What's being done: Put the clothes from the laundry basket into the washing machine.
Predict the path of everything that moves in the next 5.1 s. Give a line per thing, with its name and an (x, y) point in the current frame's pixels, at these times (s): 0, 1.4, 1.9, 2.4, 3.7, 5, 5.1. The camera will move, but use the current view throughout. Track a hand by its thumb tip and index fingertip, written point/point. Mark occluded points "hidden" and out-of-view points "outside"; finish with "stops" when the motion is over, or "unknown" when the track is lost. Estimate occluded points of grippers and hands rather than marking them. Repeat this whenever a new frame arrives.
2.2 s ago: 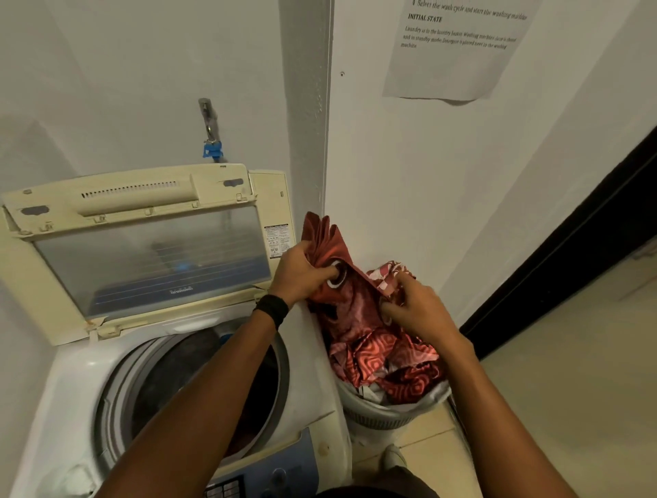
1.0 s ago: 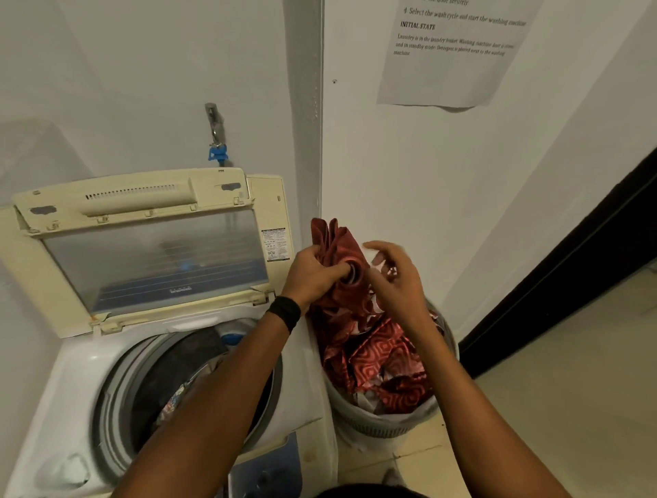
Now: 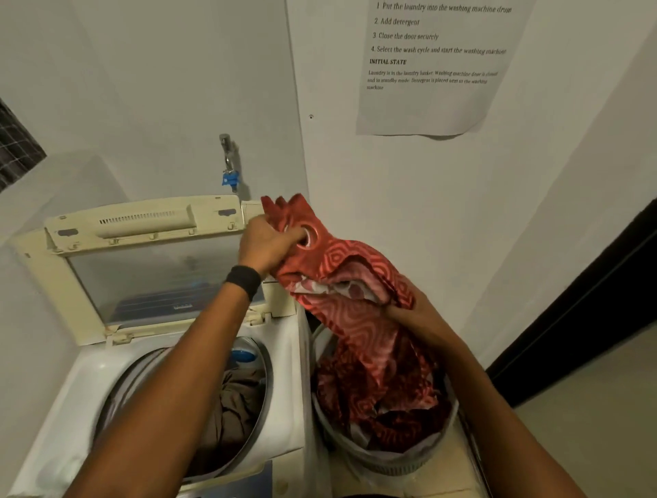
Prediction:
red patterned curtain: (359, 318) (361, 317) (351, 335) (338, 302) (346, 319) stops
left hand: (308, 229)/(296, 226) (329, 244)/(301, 234) (371, 285)/(346, 245) (326, 220)/(316, 208) (335, 243)/(324, 243) (348, 249)/(328, 237) (346, 246)/(315, 236)
right hand: (380, 309)/(376, 279) (383, 267)/(386, 256) (356, 266)/(340, 256) (330, 352)/(343, 305) (341, 279)/(334, 275) (348, 263)/(345, 250) (340, 267)/(332, 248)

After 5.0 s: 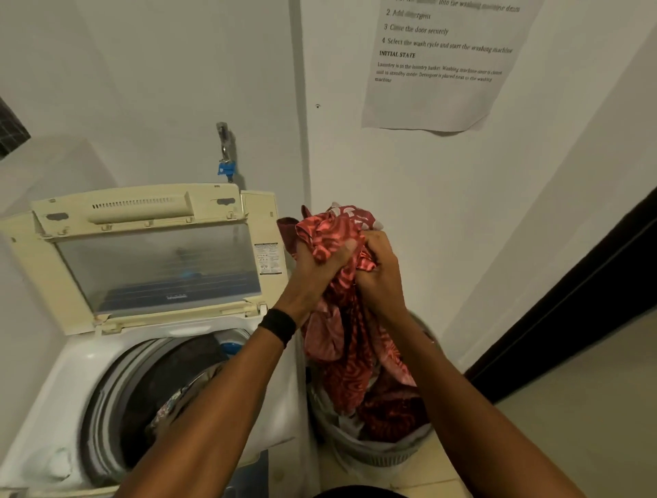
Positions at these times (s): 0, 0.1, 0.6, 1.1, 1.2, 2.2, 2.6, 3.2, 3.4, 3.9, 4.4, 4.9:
red patterned curtain: (347, 308) (346, 308) (343, 281) (353, 292) (348, 288) (368, 285) (363, 286) (356, 275) (350, 268) (373, 260) (330, 270) (221, 328)
left hand: (352, 240)/(329, 229) (350, 237)/(316, 228) (324, 216)/(306, 212) (346, 237)/(324, 232) (322, 232)/(340, 242) (331, 234)/(297, 231) (350, 233)/(343, 239) (353, 249)/(350, 240) (343, 239)/(341, 234) (332, 253)/(307, 250) (326, 263)/(316, 258) (207, 312)/(169, 300)
right hand: (349, 254)/(347, 242) (343, 258)/(335, 239) (354, 331)/(358, 320) (363, 241)/(368, 228) (352, 249)/(351, 234) (408, 289)/(404, 275) (470, 290)/(485, 290) (375, 240)/(376, 221) (340, 318)/(373, 283) (406, 224)/(433, 207) (351, 236)/(361, 211) (238, 275)/(239, 253)

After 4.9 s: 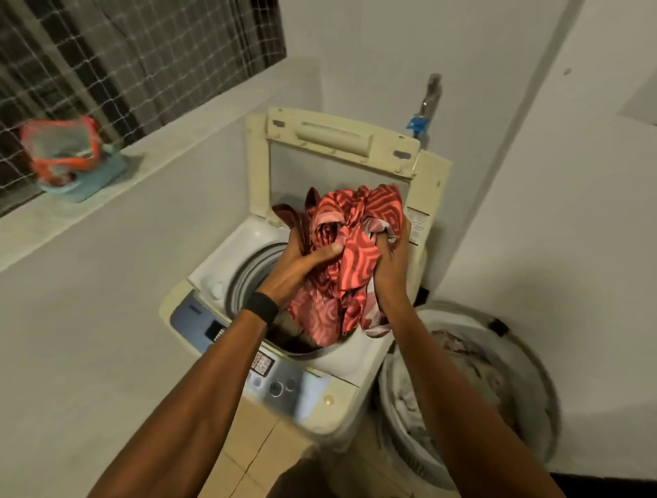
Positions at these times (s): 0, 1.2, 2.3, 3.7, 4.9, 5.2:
red patterned curtain: (344, 262) (270, 279) (316, 301) stops
light grey sheet: (462, 385) (462, 385) (449, 390) (472, 386) (470, 373) (475, 361)
left hand: (340, 243)/(318, 219) (300, 263)/(305, 258) (427, 397)/(427, 392) (523, 346)/(505, 324) (526, 272)/(488, 278) (509, 253)/(489, 273)
right hand: (379, 224)/(389, 207) (291, 274)/(309, 266) (458, 415)/(461, 402) (533, 326)/(533, 310) (501, 309)/(524, 325) (508, 294)/(521, 301)

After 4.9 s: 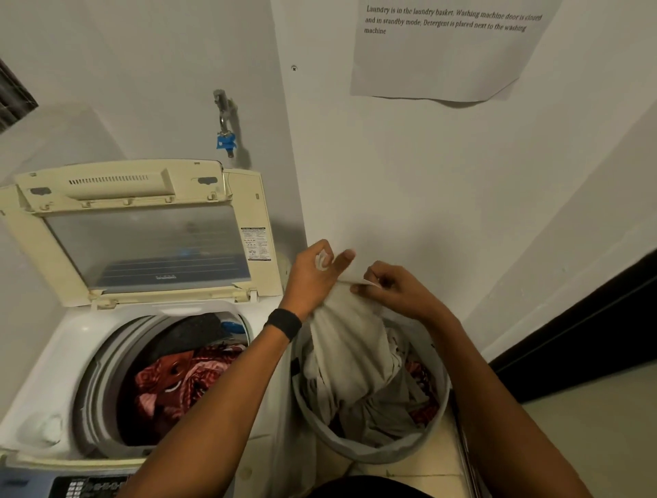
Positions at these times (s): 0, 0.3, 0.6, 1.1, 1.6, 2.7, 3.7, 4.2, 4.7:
light grey sheet: (357, 359) (356, 346) (350, 341) (352, 344) (348, 343) (353, 342) (354, 329) (348, 337) (354, 338)
left hand: (353, 250)/(332, 267) (337, 238)/(330, 262) (344, 252)/(320, 265) (337, 244)/(340, 254) (316, 231)/(309, 256) (334, 238)/(333, 249) (342, 219)/(329, 219) (323, 210)/(317, 232) (345, 219)/(336, 234)
right hand: (356, 287)/(377, 292) (353, 273)/(365, 274) (364, 264)/(374, 281) (361, 262)/(366, 269) (368, 284)/(395, 301) (375, 264)/(397, 287) (368, 218)/(366, 223) (349, 253)/(377, 272) (341, 234)/(359, 238)

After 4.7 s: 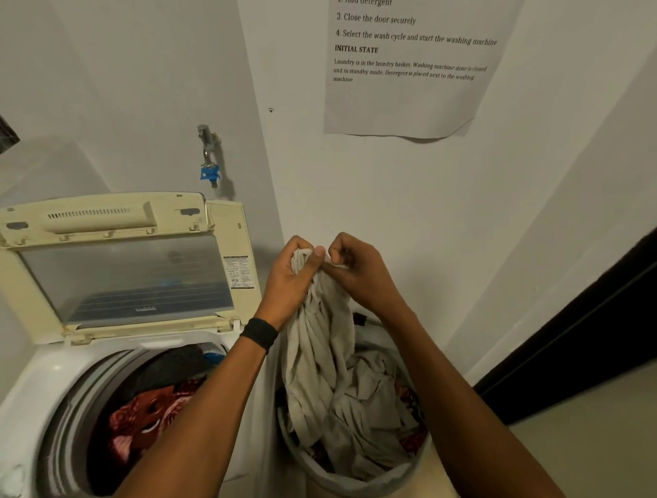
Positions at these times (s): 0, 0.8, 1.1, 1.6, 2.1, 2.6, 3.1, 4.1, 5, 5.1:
light grey sheet: (334, 365) (334, 354) (331, 358) (336, 357) (330, 372) (334, 358) (322, 365) (321, 365) (319, 372) (317, 365)
left hand: (323, 247)/(315, 261) (300, 233)/(303, 240) (319, 248)/(313, 268) (297, 247)/(308, 255) (319, 255)/(317, 275) (310, 256)/(304, 258) (285, 245)/(291, 264) (301, 252)/(294, 269) (294, 246)/(293, 265) (291, 247)/(289, 266)
right hand: (320, 261)/(337, 264) (328, 256)/(331, 257) (315, 256)/(316, 262) (359, 250)/(354, 253) (316, 265)/(324, 276) (358, 263)/(364, 260) (324, 311)/(332, 318) (330, 299)/(344, 306) (319, 306)/(330, 315) (341, 286)/(347, 294)

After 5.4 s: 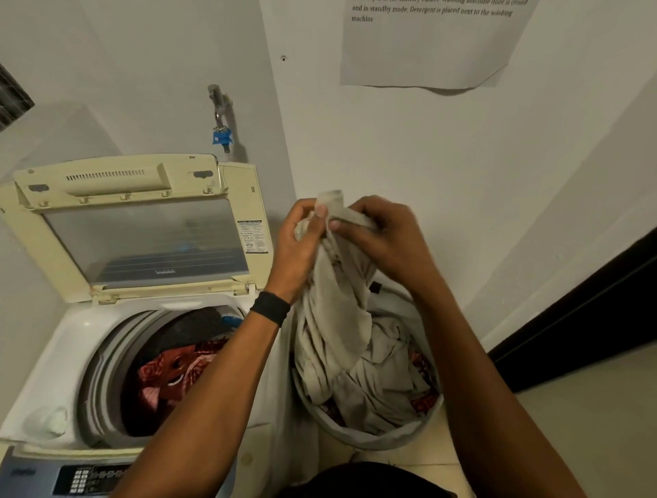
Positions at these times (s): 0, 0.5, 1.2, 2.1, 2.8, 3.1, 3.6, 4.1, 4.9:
light grey sheet: (344, 320) (331, 316) (337, 312) (346, 282) (333, 309) (342, 302) (337, 320) (343, 303) (327, 311)
left hand: (329, 208)/(333, 213) (296, 181)/(293, 213) (329, 197)/(334, 189) (269, 201)/(269, 185) (297, 190)/(287, 198) (283, 198)/(278, 198) (338, 236)/(335, 232) (283, 205)/(284, 208) (302, 212)/(292, 208)
right hand: (335, 221)/(346, 231) (336, 284)/(344, 290) (327, 219)/(342, 218) (407, 190)/(411, 194) (384, 258)/(375, 243) (390, 223)/(385, 221) (338, 226)/(330, 211) (392, 218)/(390, 232) (370, 240)/(374, 236)

